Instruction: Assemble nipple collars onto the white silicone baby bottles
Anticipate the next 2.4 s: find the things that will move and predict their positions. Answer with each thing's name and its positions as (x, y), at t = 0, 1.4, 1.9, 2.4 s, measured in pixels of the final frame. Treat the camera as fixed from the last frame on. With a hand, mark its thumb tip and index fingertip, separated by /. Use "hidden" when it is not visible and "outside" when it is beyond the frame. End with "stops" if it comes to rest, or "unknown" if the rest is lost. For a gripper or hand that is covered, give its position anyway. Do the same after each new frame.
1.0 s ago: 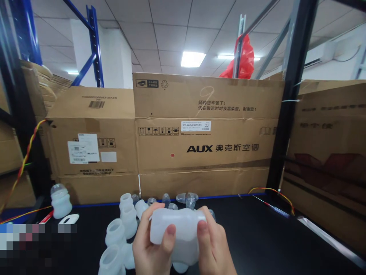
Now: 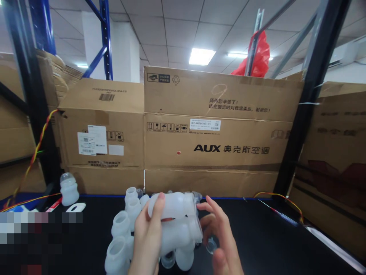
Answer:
white silicone baby bottle: (172, 206) (185, 226) hidden hidden
white silicone baby bottle: (176, 234) (180, 252) hidden hidden
translucent screw collar: hidden (221, 241) (214, 222) (210, 211)
left hand: (170, 194)/(167, 200) (182, 205)/(179, 221) unknown
right hand: (215, 245)/(206, 198) (202, 250)/(205, 221) unknown

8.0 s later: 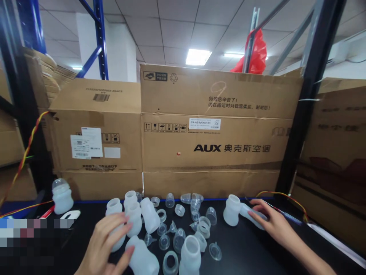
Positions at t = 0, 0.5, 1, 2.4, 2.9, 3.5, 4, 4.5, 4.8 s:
white silicone baby bottle: (253, 216) (253, 208) (247, 207) stops
translucent screw collar: hidden hidden hidden (192, 270) outside outside outside outside outside
clear silicone nipple: hidden hidden hidden outside (212, 254) (210, 256) outside outside outside
clear dome bottle cap: hidden hidden (154, 269) (141, 270) stops
right hand: (249, 213)/(248, 206) (247, 209)/(250, 205) (248, 214)/(251, 199) (196, 251)/(199, 266) (210, 244)/(204, 242) (206, 248)/(208, 253) outside/(196, 245) outside outside

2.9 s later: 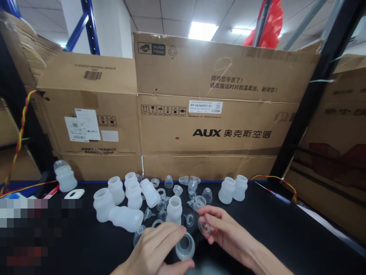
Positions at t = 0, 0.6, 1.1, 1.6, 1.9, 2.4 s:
translucent screw collar: (185, 246) (186, 242) (186, 241) (190, 253) (190, 254) (188, 244)
clear silicone nipple: (204, 225) (203, 226) (198, 247) (194, 250) (193, 248) (192, 243)
left hand: (190, 261)/(186, 233) (187, 259)/(188, 231) (184, 257)/(189, 231) (185, 263)/(195, 242) (185, 259)/(197, 246) (190, 256)/(195, 236)
right hand: (203, 216)/(198, 215) (199, 220)/(201, 224) (192, 242)/(190, 218) (186, 247)/(185, 241) (186, 248)/(188, 243) (189, 237)/(185, 241)

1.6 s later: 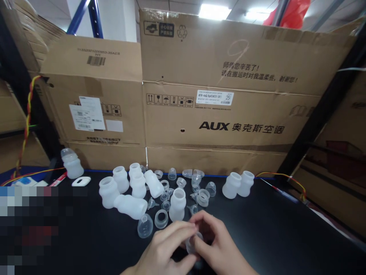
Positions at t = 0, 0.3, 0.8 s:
translucent screw collar: (193, 243) (194, 244) (192, 235)
left hand: (189, 251)/(200, 233) (189, 249)/(202, 237) (194, 246)/(199, 228)
right hand: (190, 237)/(188, 231) (189, 238)/(191, 233) (193, 228)/(189, 231)

